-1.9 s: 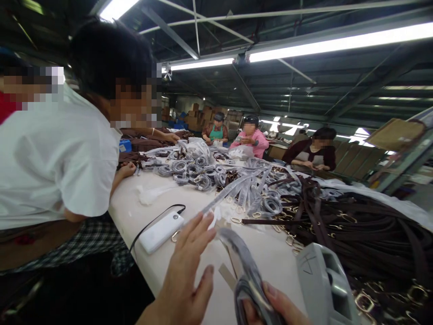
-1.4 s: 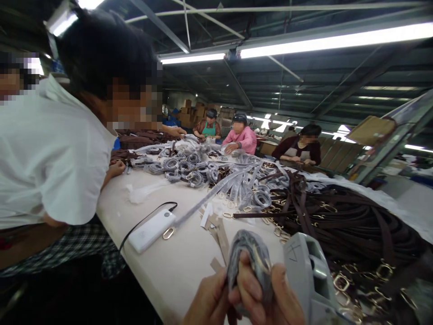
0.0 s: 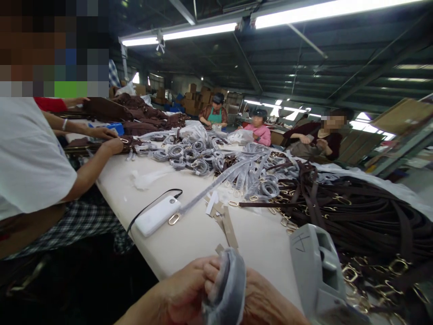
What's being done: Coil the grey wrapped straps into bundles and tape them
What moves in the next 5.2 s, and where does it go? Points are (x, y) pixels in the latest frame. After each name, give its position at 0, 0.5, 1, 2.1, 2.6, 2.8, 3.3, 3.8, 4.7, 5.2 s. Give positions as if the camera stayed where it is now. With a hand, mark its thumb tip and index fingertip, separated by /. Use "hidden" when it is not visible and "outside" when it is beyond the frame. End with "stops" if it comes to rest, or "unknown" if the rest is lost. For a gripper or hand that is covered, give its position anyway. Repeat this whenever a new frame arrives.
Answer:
grey wrapped strap: (227, 289) (230, 273) (232, 291) (210, 279) (193, 237) (194, 234) (205, 233) (231, 242) (241, 246) (237, 242)
tan paper strip: (221, 250) (221, 250) (221, 250) (221, 250) (221, 250) (221, 250) (235, 262) (253, 266) (263, 275) (245, 269)
tan paper strip: (230, 230) (230, 230) (230, 230) (230, 230) (230, 227) (235, 227) (249, 237) stops
left hand: (230, 282)/(221, 276) (226, 272)/(228, 237) (230, 263)/(236, 274) unknown
right hand: (209, 303)/(188, 302) (236, 272)/(233, 235) (242, 272)/(232, 268) (229, 286)/(216, 252) (234, 248)/(237, 245) (240, 240)/(240, 236) (240, 281)/(241, 272) (245, 265)/(250, 283) (238, 242)/(235, 257) (240, 273)/(236, 269)

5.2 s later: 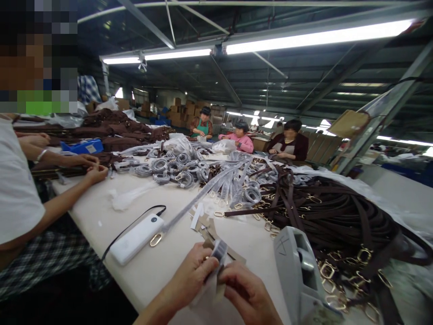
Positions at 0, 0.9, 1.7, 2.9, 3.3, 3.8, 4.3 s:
grey wrapped strap: (218, 257) (224, 265) (221, 262) (221, 258) stops
left hand: (220, 258)/(216, 278) (223, 282)/(225, 289) (227, 287)/(227, 291) (223, 284)/(227, 282) (222, 284)/(227, 284) (223, 276)/(226, 284) (225, 276)/(226, 282)
right hand: (222, 292)/(219, 287) (233, 284)/(227, 290) (231, 294)/(234, 301) (228, 274)/(226, 282) (227, 268)/(231, 281) (227, 271)/(230, 286) (229, 274)/(224, 278)

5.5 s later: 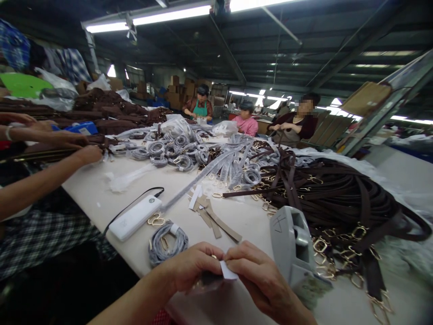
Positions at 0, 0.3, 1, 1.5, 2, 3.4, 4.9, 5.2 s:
grey wrapped strap: (211, 280) (214, 284) (236, 238) (230, 228) (227, 229) (238, 248) (243, 254) (242, 259)
tan paper strip: (227, 270) (231, 277) (236, 253) (230, 240) (229, 236) (238, 249) (246, 268) (246, 273)
left hand: (224, 277)/(233, 275) (219, 276)/(236, 278) (238, 254)/(234, 260) (236, 242)/(232, 246) (235, 240)/(233, 243) (246, 255)/(243, 258) (243, 275)/(245, 249) (247, 285)/(245, 268)
right hand: (234, 271)/(223, 277) (239, 279)/(227, 283) (245, 269)/(248, 272) (319, 243)/(320, 259) (327, 264)/(344, 280) (241, 252)/(252, 270) (252, 266)/(239, 255) (252, 265)/(241, 258)

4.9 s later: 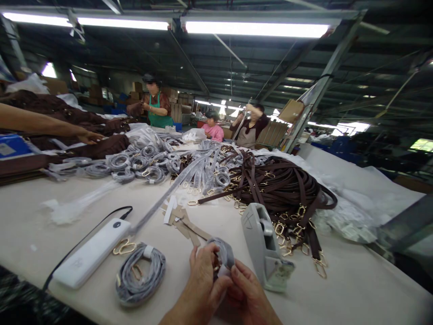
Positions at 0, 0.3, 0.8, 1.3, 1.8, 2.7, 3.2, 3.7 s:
grey wrapped strap: (221, 259) (221, 265) (225, 262) (223, 266) (220, 256) (135, 276) (145, 253) hidden
coiled grey strap bundle: (141, 274) (141, 274) (141, 274) (141, 274) (141, 274) (130, 294) (138, 265) hidden
tan paper strip: (225, 273) (226, 277) (230, 281) (231, 277) hidden hidden hidden hidden
left hand: (223, 281)/(223, 253) (227, 289)/(224, 272) (219, 275)/(229, 278) (216, 278)/(227, 275) (221, 278)/(226, 281) (102, 293)/(111, 270) unknown
right hand: (229, 269)/(218, 261) (230, 268)/(220, 264) (235, 269)/(225, 264) (234, 265)/(226, 268) (226, 264)/(222, 268) (151, 293)/(151, 285) (155, 264)/(156, 261) (164, 193)/(165, 190)

